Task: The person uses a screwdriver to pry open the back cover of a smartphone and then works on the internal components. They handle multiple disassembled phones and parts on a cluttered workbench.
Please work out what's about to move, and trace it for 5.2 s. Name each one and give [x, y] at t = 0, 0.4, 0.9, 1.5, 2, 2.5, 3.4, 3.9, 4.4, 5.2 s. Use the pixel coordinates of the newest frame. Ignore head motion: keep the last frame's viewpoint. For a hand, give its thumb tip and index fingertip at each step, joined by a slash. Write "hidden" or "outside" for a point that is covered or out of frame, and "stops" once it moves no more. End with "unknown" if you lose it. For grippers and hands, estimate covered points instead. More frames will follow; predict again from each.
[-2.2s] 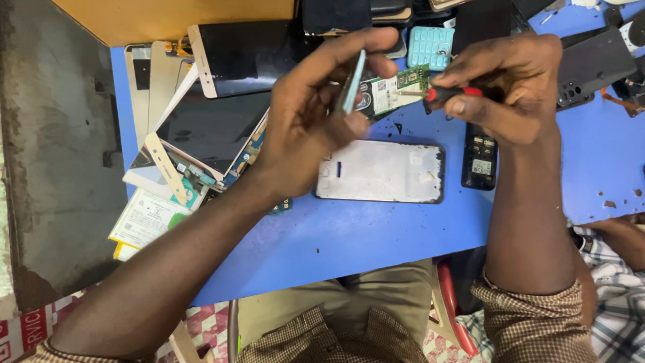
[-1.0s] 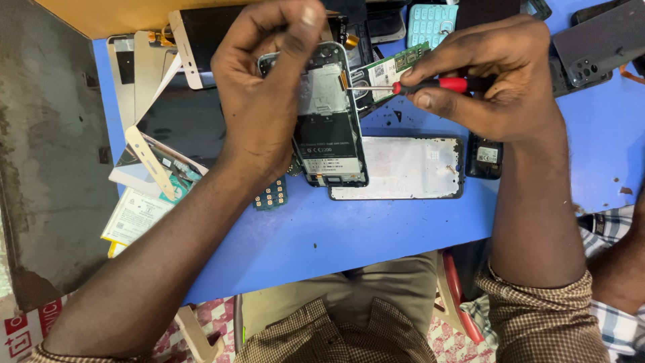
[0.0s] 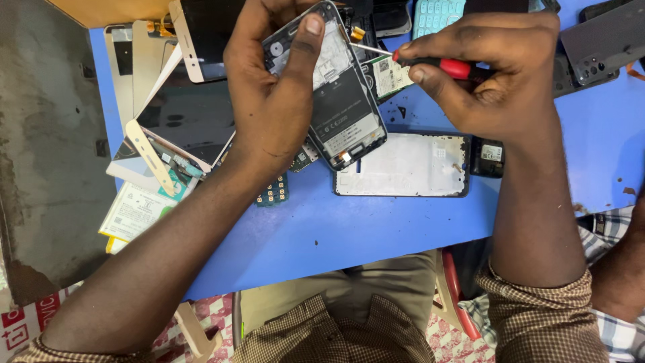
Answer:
light-blue HTC smartphone with cracked screen and open back: [326, 87] [330, 85] [333, 84] [319, 96] [319, 92] [333, 90] [321, 106] [336, 103] [375, 108] [257, 107]
red and black screwdriver: [441, 66] [444, 62] [448, 69] [427, 80] [432, 83] [456, 84] [459, 46] [507, 37] [500, 48] [477, 65]
left hand: [314, 18]/[318, 20] [301, 16]/[315, 8] [296, 11]/[334, 25] [263, 7]/[329, 19] [275, 30]/[323, 5] [298, 102]/[337, 17] [308, 84]/[350, 26] [325, 99]/[341, 56] [385, 118]/[385, 61] [253, 58]/[258, 61]
right hand: [416, 58]/[411, 52] [418, 56]/[416, 51] [428, 60]/[426, 62] [433, 72]/[420, 77] [428, 73]/[413, 75] [426, 83]/[440, 64] [469, 31]/outside [483, 22]/[472, 28] [474, 34]/[469, 38] [431, 130]/[433, 76]

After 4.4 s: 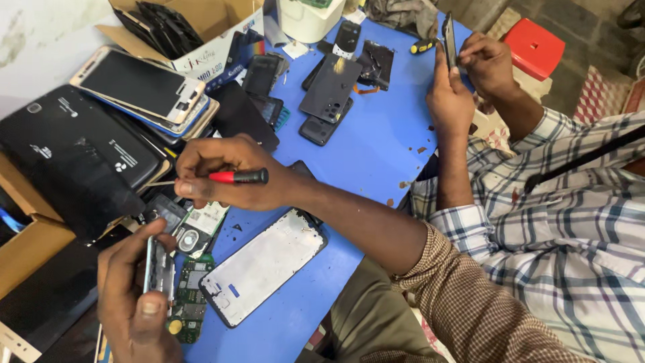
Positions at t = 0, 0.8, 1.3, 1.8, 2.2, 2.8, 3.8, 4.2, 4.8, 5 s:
light-blue HTC smartphone with cracked screen and open back: [158, 274] [121, 310] [128, 273] [148, 234] [124, 244] [113, 255] [128, 257] [140, 254] [156, 254] [150, 255]
red and black screwdriver: [212, 177] [193, 206] [174, 235] [195, 184] [193, 179] [196, 264] [208, 258] [209, 233] [215, 216] [215, 222]
left hand: [147, 290]/[155, 231] [84, 282]/[96, 276] unknown
right hand: [183, 188]/[190, 185] [195, 264]/[171, 233] [168, 271]/[151, 247] [174, 218]/[162, 192] [168, 201]/[161, 171] [175, 279]/[147, 265] [181, 269]/[165, 268] [177, 234]/[166, 230] [188, 215]/[175, 208] [183, 223]/[172, 217]

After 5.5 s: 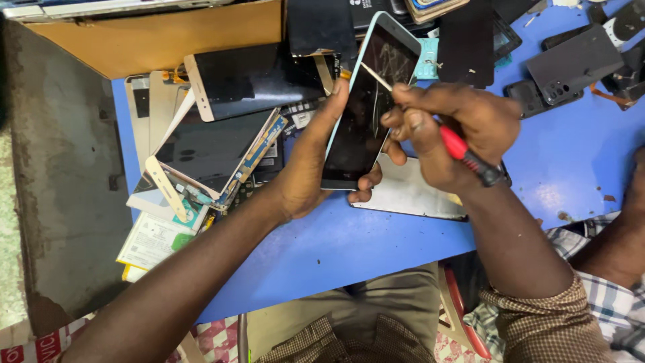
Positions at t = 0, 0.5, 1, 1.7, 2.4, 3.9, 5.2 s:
light-blue HTC smartphone with cracked screen and open back: [369, 103] [360, 95] [359, 102] [364, 116] [356, 118] [295, 77] [284, 79]
red and black screwdriver: [437, 131] [416, 158] [396, 187] [394, 184] [455, 147] [492, 122] [480, 136]
left hand: [334, 73]/[384, 132] [317, 67]/[394, 115] [313, 72]/[406, 113] [336, 81]/[385, 142] [327, 75]/[396, 133] [354, 107]/[349, 54] [351, 108]/[346, 60]
right hand: [414, 108]/[404, 96] [383, 141]/[378, 133] [363, 178]/[356, 174] [357, 184]/[347, 175] [438, 155]/[409, 145] [419, 111]/[416, 107] [415, 107]/[407, 112]

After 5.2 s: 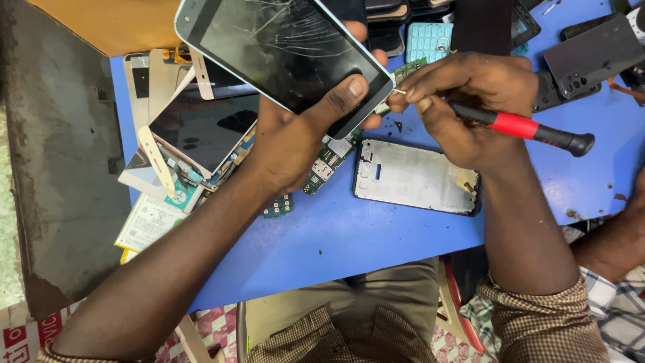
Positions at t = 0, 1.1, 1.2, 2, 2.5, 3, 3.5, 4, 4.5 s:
light-blue HTC smartphone with cracked screen and open back: [285, 50] [373, 79] [363, 70] [305, 73] [316, 87] [317, 93] [318, 93] [316, 90] [312, 85]
red and black screwdriver: [494, 119] [510, 59] [504, 63] [480, 87] [484, 100] [476, 108] [470, 115] [455, 133] [414, 164]
left hand: [357, 84]/[353, 32] [339, 79]/outside [335, 73]/outside [241, 44]/[364, 61] [241, 55]/[361, 65] [245, 53]/[369, 70] [247, 55]/[365, 69] [260, 54]/[358, 67] [262, 58]/[348, 56]
right hand: [426, 86]/[417, 91] [423, 74]/[442, 47] [425, 68]/[445, 41] [434, 71]/[405, 57] [435, 101]/[435, 87] [437, 111]/[419, 99] [410, 109]/[410, 106] [379, 123]/[397, 110] [347, 144]/[375, 124]

